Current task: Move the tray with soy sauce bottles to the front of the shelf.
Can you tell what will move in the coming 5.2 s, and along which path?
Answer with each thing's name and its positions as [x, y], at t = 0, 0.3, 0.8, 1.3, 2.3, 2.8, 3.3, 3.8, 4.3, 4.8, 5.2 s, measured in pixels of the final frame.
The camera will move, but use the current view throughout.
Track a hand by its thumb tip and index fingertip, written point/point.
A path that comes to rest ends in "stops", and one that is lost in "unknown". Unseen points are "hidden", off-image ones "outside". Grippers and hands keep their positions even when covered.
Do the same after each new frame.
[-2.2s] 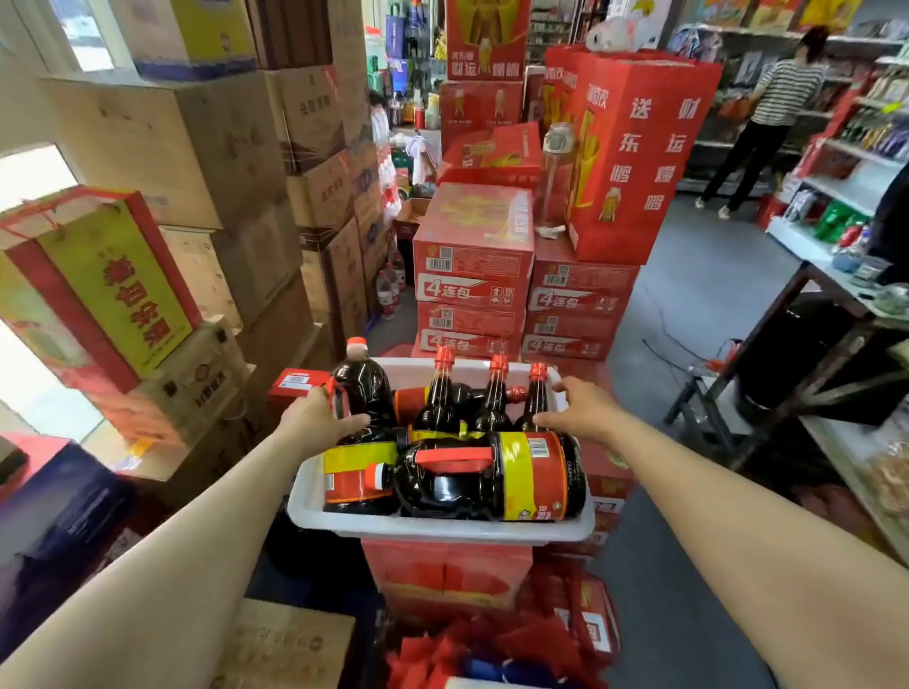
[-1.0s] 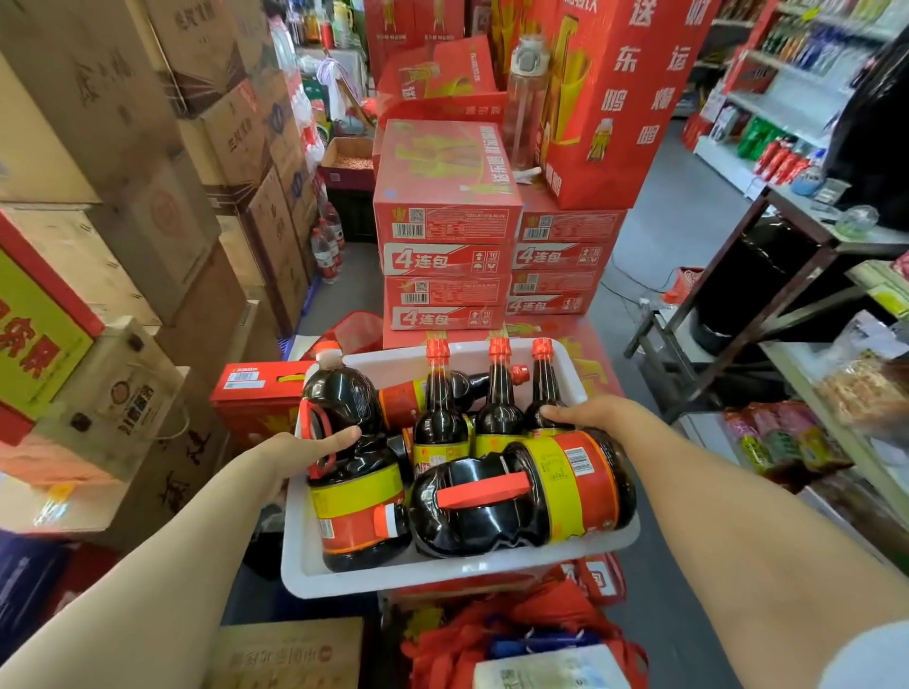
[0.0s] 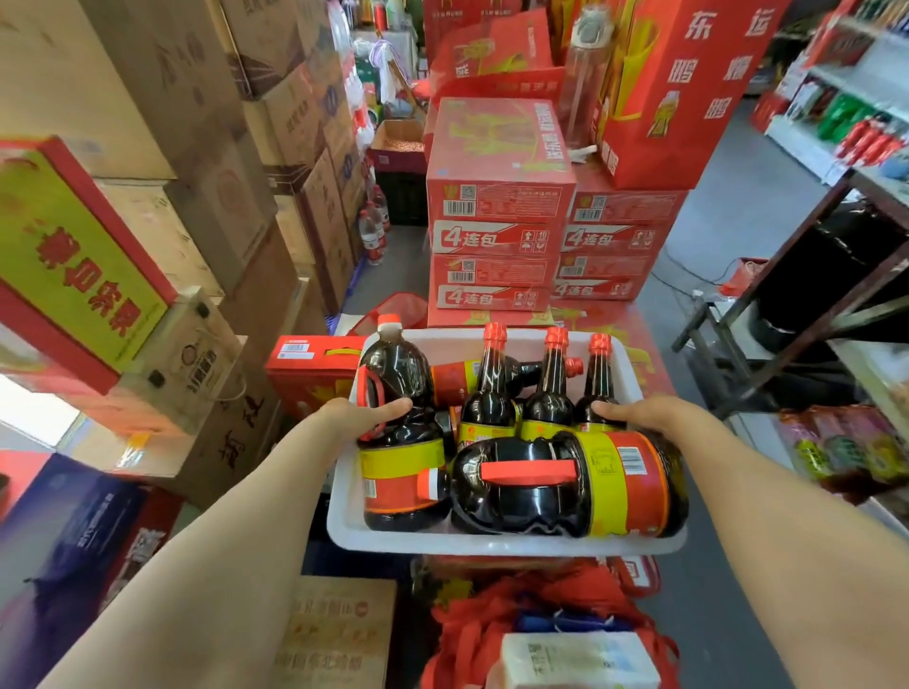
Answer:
white plastic tray: [501, 440] [499, 463] [520, 629] outside hidden hidden hidden hidden hidden hidden hidden
large soy sauce bottle with red handle: [562, 484] [559, 509] [603, 665] outside hidden hidden hidden hidden hidden hidden hidden
large soy sauce bottle with red handle: [401, 429] [394, 453] [389, 686] outside hidden hidden hidden hidden hidden hidden hidden
left hand: [420, 398]/[353, 417] [414, 427]/[338, 438] [400, 658]/[321, 675] outside unknown
right hand: [591, 406]/[633, 404] [592, 424]/[634, 428] [605, 528]/[650, 504] outside unknown

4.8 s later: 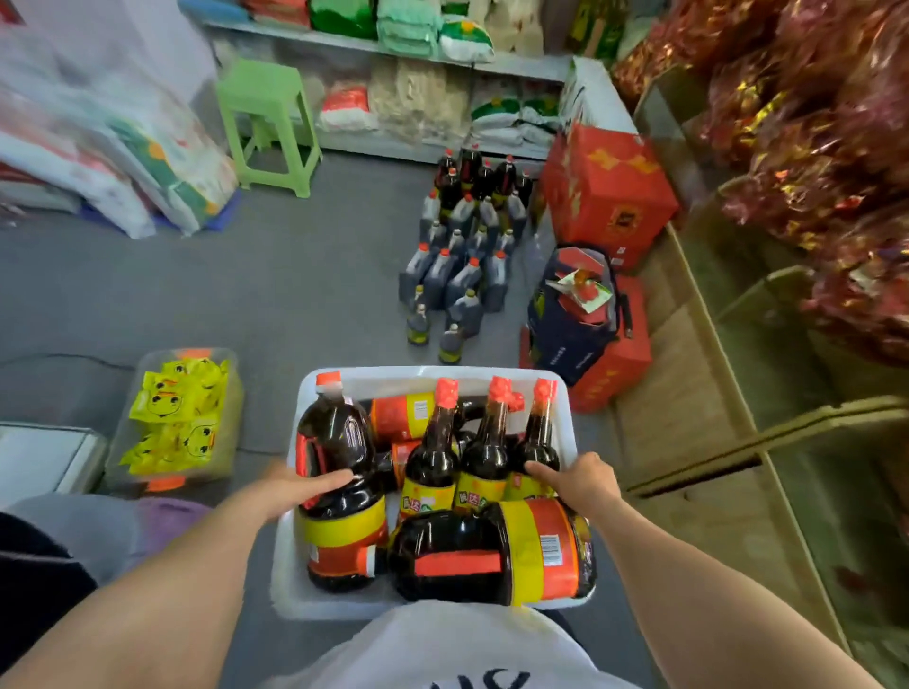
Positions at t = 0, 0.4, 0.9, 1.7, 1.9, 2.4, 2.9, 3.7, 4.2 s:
white plastic tray: [435, 493] [406, 359] [341, 232] [270, 124] [259, 104] [247, 83] [251, 73] [257, 99] [255, 86]
large soy sauce bottle with red handle: [489, 555] [452, 349] [358, 207] [281, 77] [264, 55] [252, 33] [251, 24] [257, 60] [253, 49]
large soy sauce bottle with red handle: [339, 487] [335, 260] [238, 110] outside outside outside outside outside outside
left hand: [356, 477]/[313, 482] [337, 293]/[306, 330] [265, 161]/[243, 193] [205, 52]/[187, 71] [193, 19]/[176, 56] [188, 8]/[169, 33] outside/[190, 24] [204, 42]/[196, 64] [211, 33]/[193, 45]
right hand: [528, 465]/[575, 478] [471, 292]/[514, 303] [381, 170]/[422, 183] [298, 58]/[330, 76] [284, 44]/[314, 58] [273, 24]/[298, 37] [280, 31]/[292, 28] [284, 50]/[305, 62] [279, 38]/[297, 51]

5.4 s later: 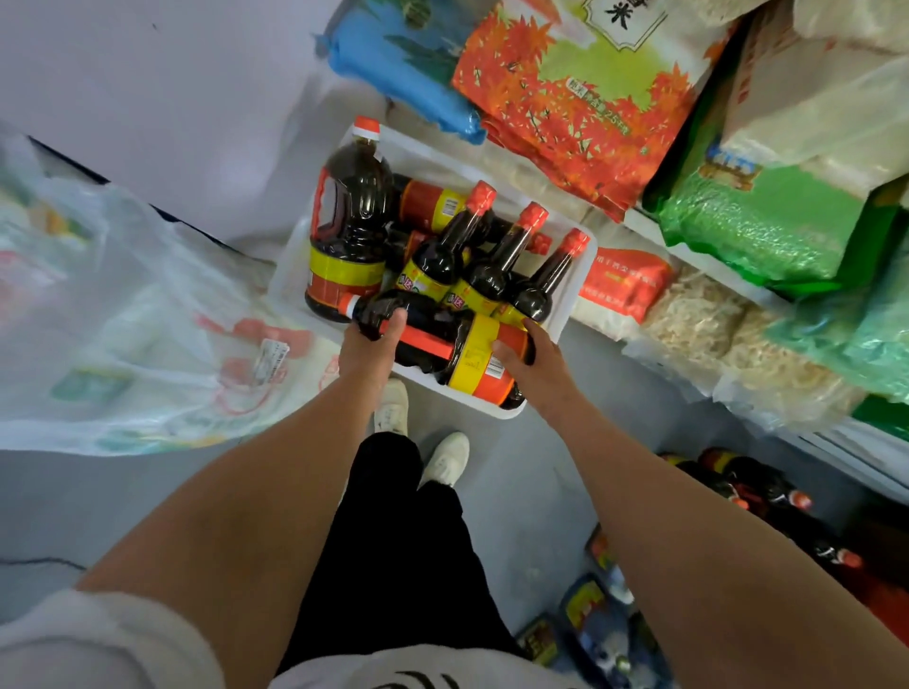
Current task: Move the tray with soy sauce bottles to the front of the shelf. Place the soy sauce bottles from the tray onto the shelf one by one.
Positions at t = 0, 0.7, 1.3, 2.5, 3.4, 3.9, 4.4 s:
large soy sauce bottle with red handle: [443, 345] [437, 346] [415, 281] hidden hidden hidden hidden
left hand: [399, 310]/[381, 322] [408, 287]/[367, 311] [378, 217]/[355, 213] unknown
right hand: [490, 340]/[521, 321] [472, 338]/[518, 326] [440, 324]/[516, 267] unknown

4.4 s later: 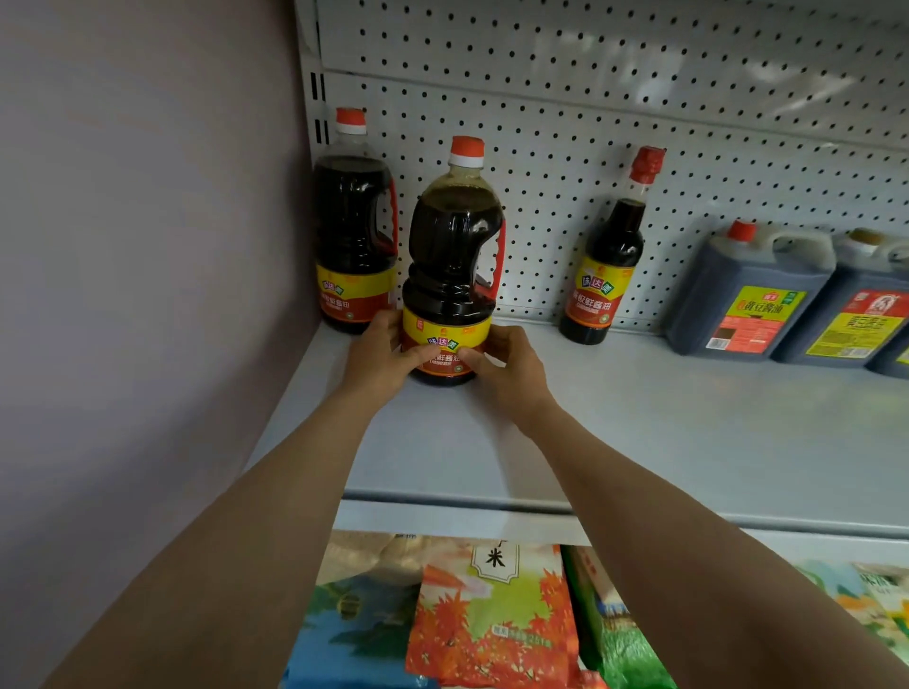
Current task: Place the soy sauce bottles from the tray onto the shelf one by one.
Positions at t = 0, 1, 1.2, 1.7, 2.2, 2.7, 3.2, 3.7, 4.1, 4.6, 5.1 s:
large soy sauce bottle with red handle: [453, 270] [449, 247] [447, 244] [446, 239] [443, 267] stops
left hand: [439, 350]/[413, 317] [440, 318]/[412, 311] [438, 319]/[411, 306] [441, 317]/[415, 298] [426, 343]/[386, 328] [424, 569]/[372, 552] outside outside outside outside outside
right hand: [461, 351]/[485, 335] [471, 334]/[478, 317] [474, 334]/[478, 311] [466, 313]/[468, 297] [472, 335]/[471, 333] [501, 541]/[489, 519] outside outside outside outside outside

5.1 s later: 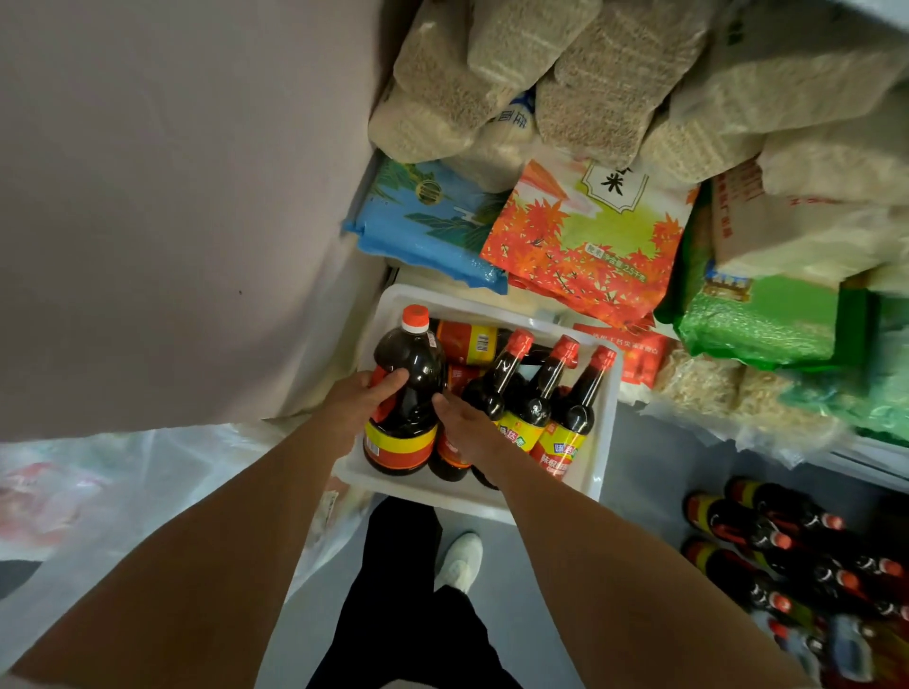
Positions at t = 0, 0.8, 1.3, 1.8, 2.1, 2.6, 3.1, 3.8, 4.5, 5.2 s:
large soy sauce bottle with red handle: [405, 393] [541, 527] hidden hidden hidden hidden hidden hidden hidden hidden
left hand: [410, 373]/[402, 383] [566, 400]/[481, 372] unknown
right hand: [428, 391]/[426, 386] [553, 470]/[524, 442] outside/[870, 75] unknown

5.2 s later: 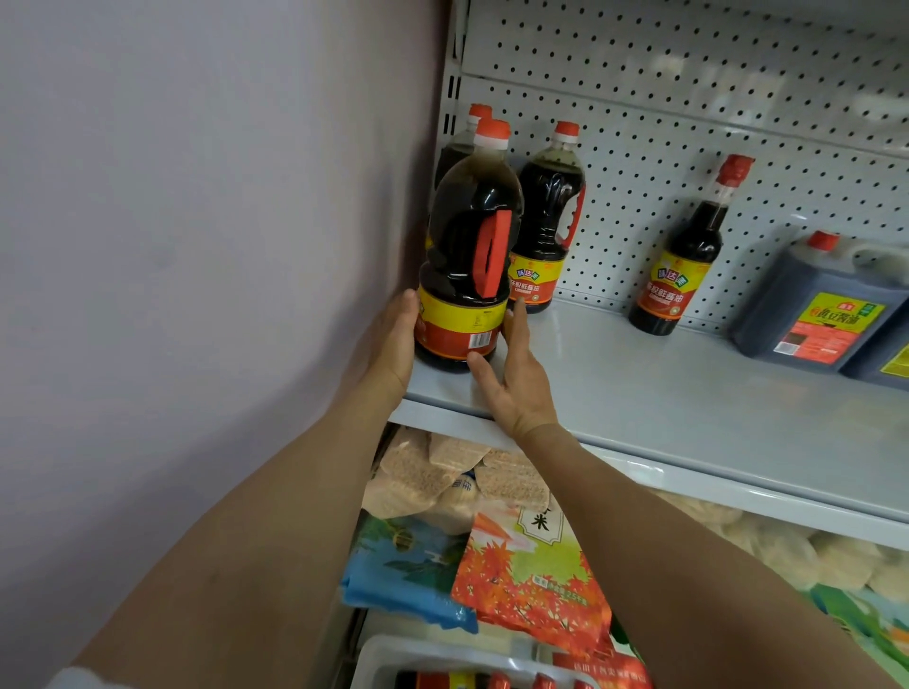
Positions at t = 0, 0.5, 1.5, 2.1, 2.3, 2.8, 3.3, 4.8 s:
large soy sauce bottle with red handle: [470, 251] [471, 252] [466, 250] [452, 232] [452, 229] [453, 229] [453, 228] hidden
left hand: [414, 282]/[424, 286] [418, 286]/[424, 287] [446, 301]/[436, 289] [434, 281]/[419, 268] [435, 279]/[419, 264] [439, 288]/[423, 263] [437, 291]/[418, 261] outside
right hand: [468, 349]/[516, 294] [465, 347]/[514, 293] [480, 348]/[498, 309] [463, 305]/[480, 283] [468, 305]/[485, 283] [473, 303]/[483, 285] [470, 305]/[485, 284] outside

